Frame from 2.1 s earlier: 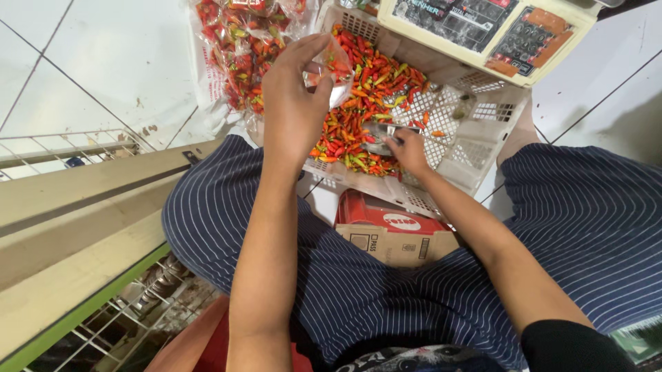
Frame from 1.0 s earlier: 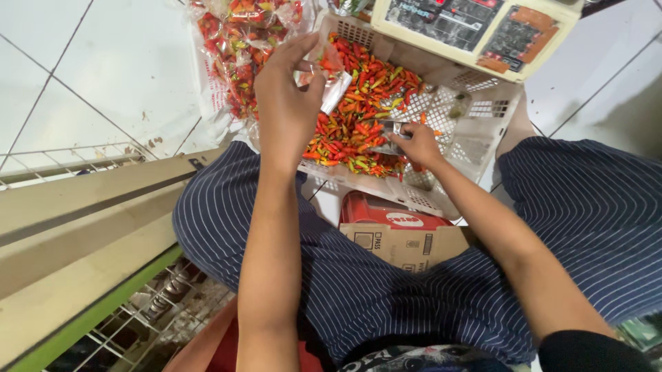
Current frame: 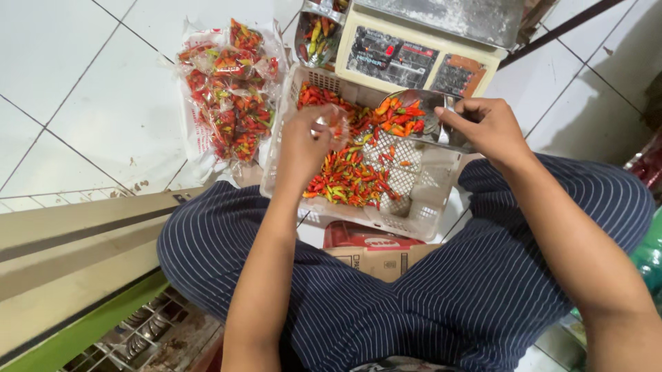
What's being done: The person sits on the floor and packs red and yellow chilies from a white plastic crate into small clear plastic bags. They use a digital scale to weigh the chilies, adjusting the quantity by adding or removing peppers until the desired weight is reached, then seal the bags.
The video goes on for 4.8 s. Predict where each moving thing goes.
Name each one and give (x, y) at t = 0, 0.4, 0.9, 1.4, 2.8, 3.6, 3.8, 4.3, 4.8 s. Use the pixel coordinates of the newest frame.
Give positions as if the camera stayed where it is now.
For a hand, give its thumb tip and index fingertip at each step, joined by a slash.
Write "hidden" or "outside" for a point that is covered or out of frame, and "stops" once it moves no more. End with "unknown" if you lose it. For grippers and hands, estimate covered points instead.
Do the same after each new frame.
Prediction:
small clear plastic bag: (331, 126) (347, 144) hidden hidden hidden hidden hidden hidden (330, 120)
metal scoop: (424, 119) (419, 102) (370, 121) (375, 151) (366, 146) (344, 113) (336, 102) (373, 96) (391, 94)
scoopful of chilies: (398, 117) (390, 94) (353, 94) (369, 119) (359, 121) (328, 90) (322, 84) (350, 94) (373, 96)
left hand: (326, 130)/(331, 106) (360, 133)/(358, 130) (354, 126)/(350, 128) (349, 157)/(354, 146) (341, 154)/(342, 149) (331, 115)/(322, 127) (324, 110)/(320, 135) (334, 109)/(330, 120) (322, 107)/(325, 99)
right hand: (439, 112)/(447, 129) (433, 97)/(439, 115) (385, 142)/(379, 144) (388, 110)/(390, 92) (358, 91)/(361, 85) (370, 88)/(371, 86) (367, 113)/(367, 108) (397, 85)/(397, 107) (412, 90)/(422, 98)

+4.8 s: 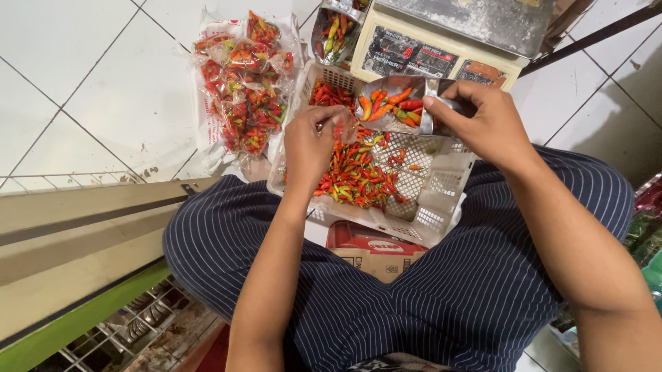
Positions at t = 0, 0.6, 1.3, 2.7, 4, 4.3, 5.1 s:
small clear plastic bag: (343, 128) (349, 131) (356, 127) (362, 137) (361, 132) (362, 126) (381, 107)
metal scoop: (408, 105) (378, 82) (394, 64) (420, 120) (421, 118) (426, 116) (513, 73)
scoopful of chilies: (389, 106) (372, 58) (389, 41) (394, 132) (375, 129) (365, 127) hidden
left hand: (336, 115)/(339, 106) (362, 128)/(361, 115) (345, 134)/(351, 107) (370, 150)/(373, 114) (363, 145)/(364, 110) (361, 142)/(360, 107) (393, 81)/(395, 46)
right hand: (430, 104)/(439, 112) (366, 145)/(391, 107) (384, 120)/(402, 93) (417, 121)/(437, 125) (418, 120)/(438, 125) (424, 116)/(443, 121) (543, 58)/(542, 77)

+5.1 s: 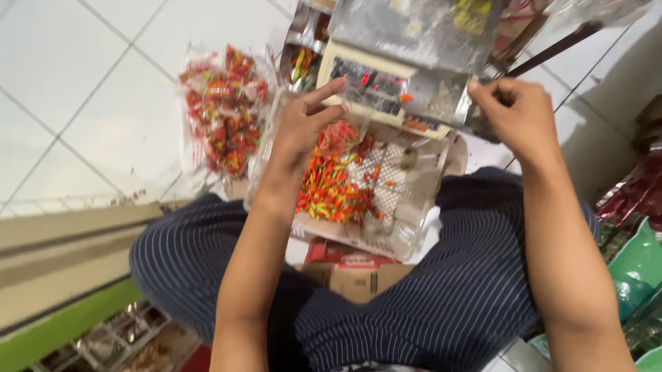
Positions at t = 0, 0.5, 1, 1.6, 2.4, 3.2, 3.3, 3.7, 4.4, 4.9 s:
small clear plastic bag: (337, 134) (413, 21) (403, 28) (403, 28) (351, 94) (348, 148) (349, 148) (352, 157) (349, 176) (357, 173)
metal scoop: (450, 101) (462, 106) (415, 152) (407, 153) (374, 157) (386, 189) stops
left hand: (343, 112)/(344, 82) (402, 37)/(415, 2) (342, 62)/(328, 44) (358, 72)/(343, 58) (345, 65)/(348, 54) (320, 112)/(310, 97) (337, 137)/(337, 130) (341, 168)/(341, 154) (333, 161)/(340, 165) (353, 179)/(349, 164)
right hand: (472, 88)/(478, 104) (487, 101)/(492, 111) (429, 150)/(438, 151) (419, 157)/(425, 153) (391, 173)/(390, 159) (356, 160)/(352, 144) (358, 159)/(352, 141) (357, 164)/(354, 153) (355, 166)/(355, 165) (362, 164)/(357, 159)

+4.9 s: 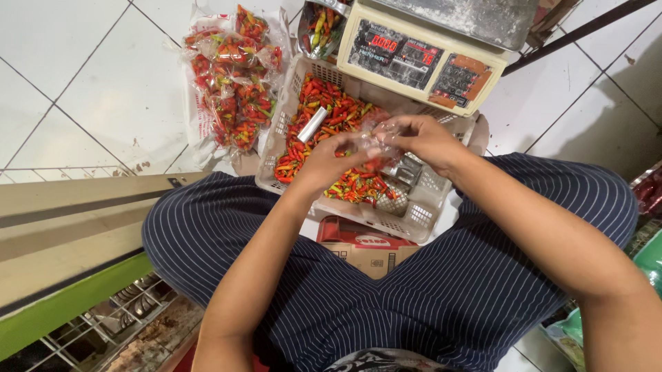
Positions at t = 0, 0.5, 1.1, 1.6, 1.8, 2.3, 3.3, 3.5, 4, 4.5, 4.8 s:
small clear plastic bag: (376, 147) (355, 127) (322, 127) (307, 109) (309, 110) (308, 108) (316, 102) (328, 104) (364, 126) (358, 121) (365, 111)
small handful of chilies: hidden hidden hidden (346, 190) (340, 187) (345, 188) (385, 139) (410, 117) (381, 123) (362, 120) hidden
left hand: (373, 153)/(368, 137) (336, 113)/(334, 106) (301, 131)/(313, 116) (293, 126)/(294, 99) (296, 127)/(299, 99) (293, 125)/(296, 96) (304, 116)/(306, 84) (320, 121)/(326, 87) (369, 140)/(373, 106) (361, 132)/(362, 109) (362, 116)/(363, 97)
right hand: (382, 137)/(376, 132) (375, 124)/(363, 102) (360, 168)/(355, 163) (347, 189)/(345, 180) (338, 200)/(338, 178) (343, 193)/(340, 182) (382, 152)/(372, 140) (404, 129)/(393, 115) (386, 111)/(376, 114) (382, 111)/(372, 113) (385, 132)/(396, 67)

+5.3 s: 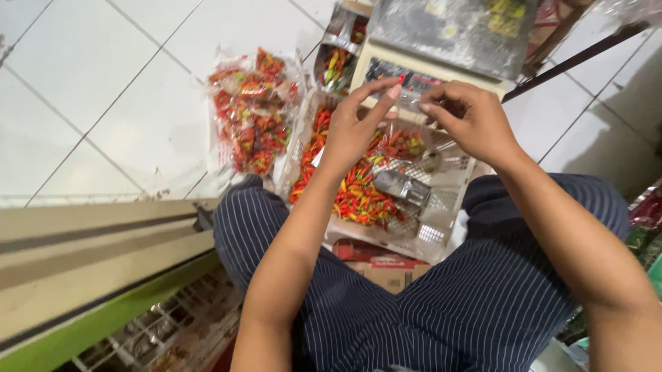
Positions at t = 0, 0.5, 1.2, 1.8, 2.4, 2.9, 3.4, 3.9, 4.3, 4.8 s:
small clear plastic bag: (401, 134) (444, 31) (449, 38) (449, 38) (386, 137) (322, 146) (325, 133) (345, 132) (385, 130) (454, 45)
left hand: (394, 95)/(395, 84) (411, 93)/(408, 85) (382, 80)/(381, 70) (387, 84)/(384, 73) (382, 122)/(379, 104) (304, 156)/(314, 156) (310, 137)/(321, 119) (327, 135)/(337, 119) (360, 109)/(355, 97) (385, 109)/(381, 103)
right hand: (425, 107)/(423, 103) (456, 74)/(450, 65) (457, 116)/(462, 96) (421, 102)/(452, 52) (399, 125)/(403, 120) (354, 156)/(352, 146) (352, 135)/(356, 129) (345, 144)/(349, 104) (418, 90)/(413, 83) (443, 82)/(442, 60)

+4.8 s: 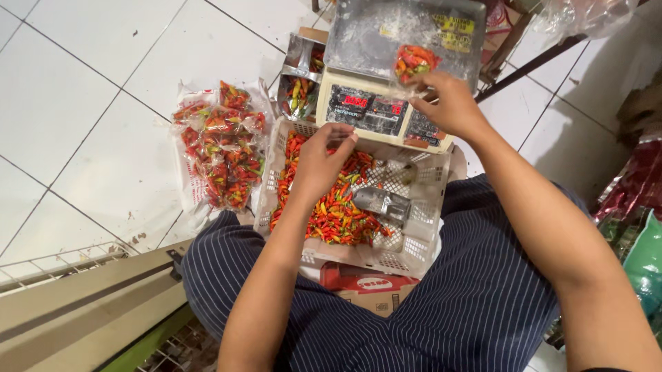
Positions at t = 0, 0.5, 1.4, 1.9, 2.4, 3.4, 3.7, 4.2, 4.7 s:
small clear plastic bag: (415, 65) (410, 70) (360, 121) (343, 156) (354, 174) (392, 183) (398, 194) (357, 162) (353, 150)
left hand: (353, 137)/(349, 130) (357, 135)/(350, 124) (368, 140)/(347, 89) (338, 139)/(337, 131) (361, 146)/(361, 139) (390, 151)/(387, 182) (390, 153)/(402, 182) (317, 123)/(335, 141) (317, 122)/(340, 118)
right hand: (408, 102)/(404, 81) (425, 140)/(430, 111) (384, 110)/(378, 100) (375, 145)/(379, 136) (355, 170)/(354, 151) (392, 120)/(387, 121) (397, 109)/(393, 109) (394, 164)/(396, 78) (376, 176)/(374, 133)

